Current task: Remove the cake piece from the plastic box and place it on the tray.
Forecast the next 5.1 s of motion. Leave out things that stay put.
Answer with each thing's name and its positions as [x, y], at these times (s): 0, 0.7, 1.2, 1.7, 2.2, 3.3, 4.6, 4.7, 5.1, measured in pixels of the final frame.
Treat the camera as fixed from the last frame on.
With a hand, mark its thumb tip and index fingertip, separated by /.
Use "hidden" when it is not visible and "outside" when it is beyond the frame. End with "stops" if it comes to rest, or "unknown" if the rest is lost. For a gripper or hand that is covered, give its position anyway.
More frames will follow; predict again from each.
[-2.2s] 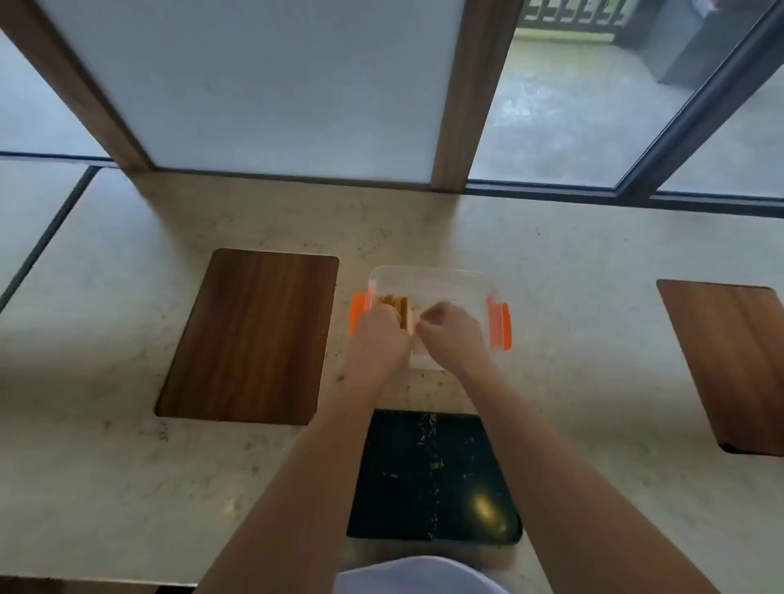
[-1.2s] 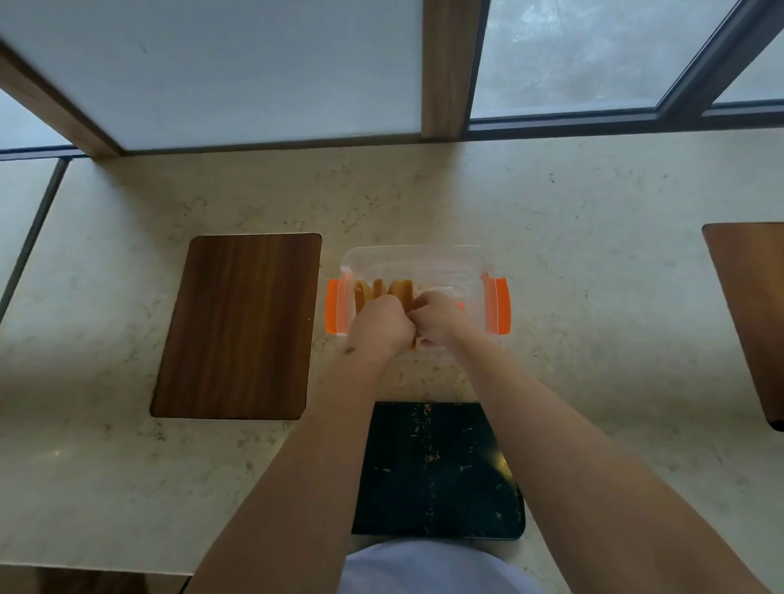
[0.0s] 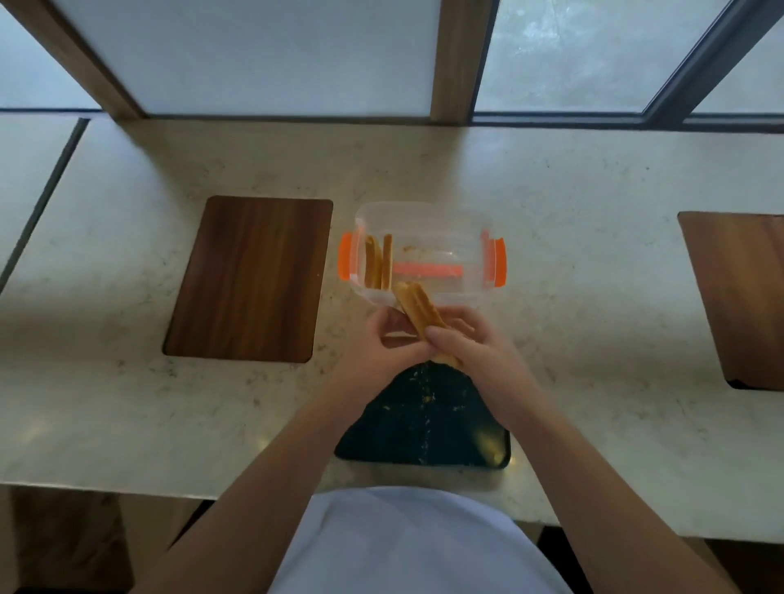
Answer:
yellow square cake slice: [432, 321] [399, 398] [380, 373] [387, 381] [377, 370] stops
browned square cake slice: [416, 317] [334, 404] [335, 405] [339, 397] [338, 399] [387, 404] [377, 429] stops
left hand: [442, 345]/[421, 325] [357, 430]/[317, 397] [346, 437]/[314, 395] [351, 426]/[316, 386] [348, 427]/[315, 388] [390, 442]/[365, 384] [362, 462]/[381, 404] [362, 462]/[381, 404] [343, 450]/[375, 409]
right hand: [426, 326]/[422, 311] [409, 391]/[403, 382] [386, 367]/[385, 342] [392, 415]/[405, 358] [388, 396]/[398, 359] [396, 406]/[397, 405] [395, 438]/[398, 425] stops

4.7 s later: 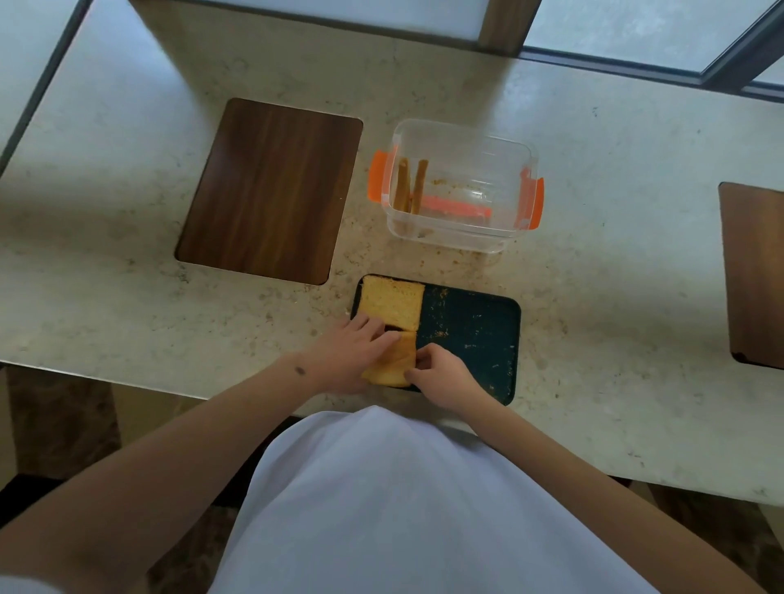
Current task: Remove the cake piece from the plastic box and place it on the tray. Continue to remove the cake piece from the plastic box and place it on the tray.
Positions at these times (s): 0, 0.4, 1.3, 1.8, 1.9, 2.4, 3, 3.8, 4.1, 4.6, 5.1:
yellow square cake slice: [419, 187] [419, 187] [419, 187] [431, 201] [433, 204] [471, 162] [478, 277] [479, 340] [479, 331] [480, 326] [486, 322]
yellow square cake slice: [403, 185] [403, 185] [403, 185] [423, 174] [428, 172] [450, 161] [450, 274] [396, 331] [395, 331] [396, 327] [399, 321]
left hand: [371, 385]/[396, 333] [353, 373]/[389, 338] [428, 199]/[425, 190] [440, 147]/[442, 169] [450, 157]/[452, 173] [460, 129]/[448, 141] [473, 253]/[438, 244] [414, 318]/[391, 314] [413, 316]/[393, 316] [408, 310]/[386, 308] [409, 306]/[379, 301]
right hand: [406, 369]/[411, 358] [402, 370]/[410, 358] [444, 206]/[442, 216] [424, 179]/[416, 189] [430, 182]/[421, 191] [458, 154]/[459, 160] [479, 262]/[475, 261] [483, 354]/[485, 351] [483, 350]/[479, 350] [484, 344]/[480, 354] [470, 331]/[475, 341]

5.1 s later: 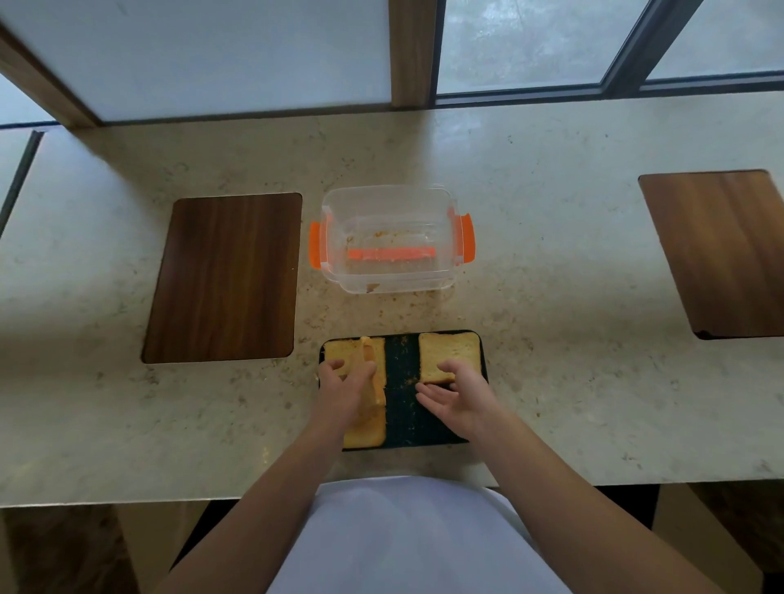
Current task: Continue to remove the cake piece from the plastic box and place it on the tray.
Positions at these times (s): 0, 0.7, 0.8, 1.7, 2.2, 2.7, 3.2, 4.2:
yellow square cake slice: [369, 374] [368, 374] [375, 374] [443, 379] [450, 396] [456, 402] stops
left hand: [369, 361]/[344, 360] [371, 359]/[346, 358] [381, 359]/[352, 354] [414, 373]/[401, 364] [419, 388]/[416, 371] [426, 388]/[427, 376] [437, 394]/[430, 380] [366, 373]/[361, 361]
right hand: [434, 371]/[446, 377] [434, 373]/[439, 375] [431, 373]/[433, 386] [458, 371]/[458, 366] [473, 388]/[476, 375] [472, 398]/[482, 378] [473, 405]/[483, 393] [445, 383]/[450, 366]

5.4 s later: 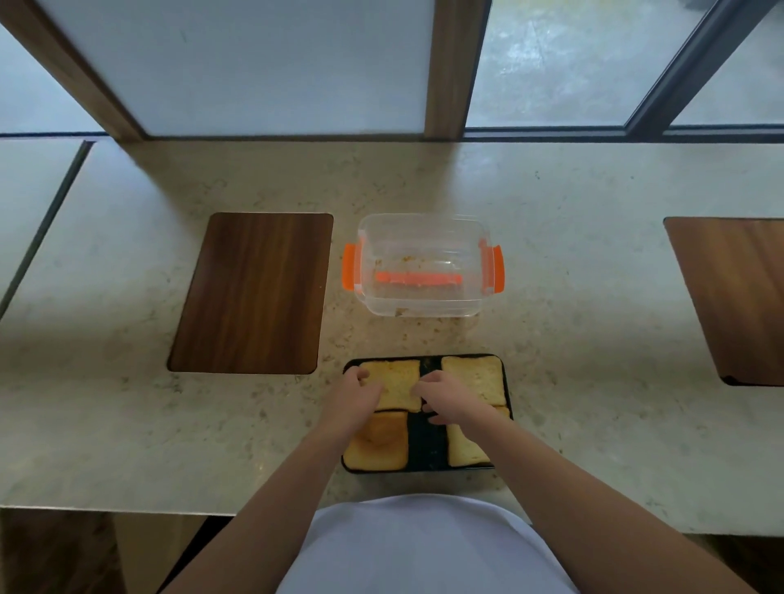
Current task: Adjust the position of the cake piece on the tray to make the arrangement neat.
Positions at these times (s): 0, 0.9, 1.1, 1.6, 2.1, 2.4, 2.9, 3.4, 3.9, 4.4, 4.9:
browned square cake slice: [376, 441] [376, 442] [376, 443] [398, 442] stops
left hand: [376, 380]/[367, 368] [350, 428]/[349, 419] [352, 431]/[352, 425] [373, 432]/[376, 427] [379, 409]/[374, 396] [380, 396]/[361, 378] [371, 395]/[356, 382] [379, 396]/[362, 384] [380, 391]/[356, 372] [382, 392]/[359, 375] [384, 388]/[365, 376]
right hand: [411, 387]/[418, 381] [401, 444]/[408, 441] [398, 448]/[405, 447] [422, 450]/[427, 447] [428, 396]/[440, 383] [421, 408]/[431, 398] [402, 411]/[412, 401] [408, 410]/[420, 396] [403, 403]/[423, 382] stops

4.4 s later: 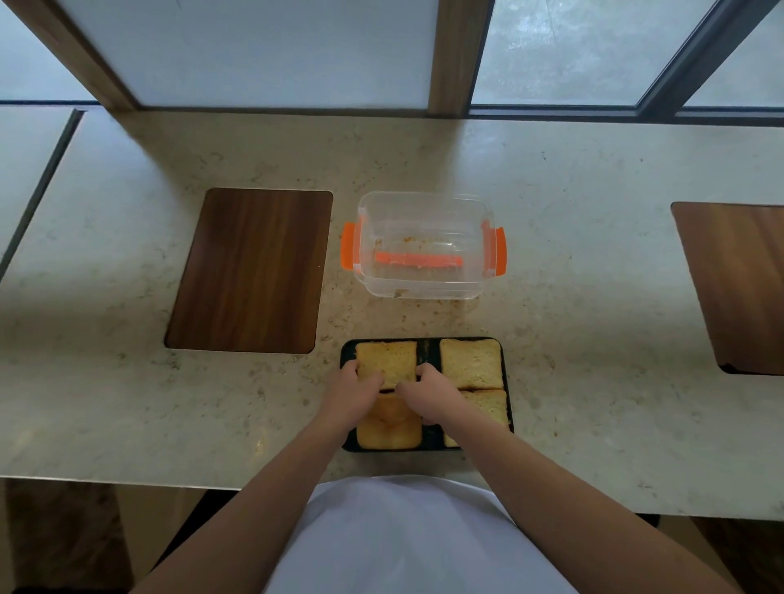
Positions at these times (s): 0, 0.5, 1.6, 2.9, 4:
left hand: [380, 373]/[358, 356] [382, 369]/[363, 357] [458, 366]/[445, 364] [438, 393]/[430, 389] [453, 373]/[436, 364]
right hand: [399, 384]/[418, 366] [400, 383]/[421, 366] [477, 370]/[490, 359] [483, 393]/[494, 392] [478, 382]/[485, 385]

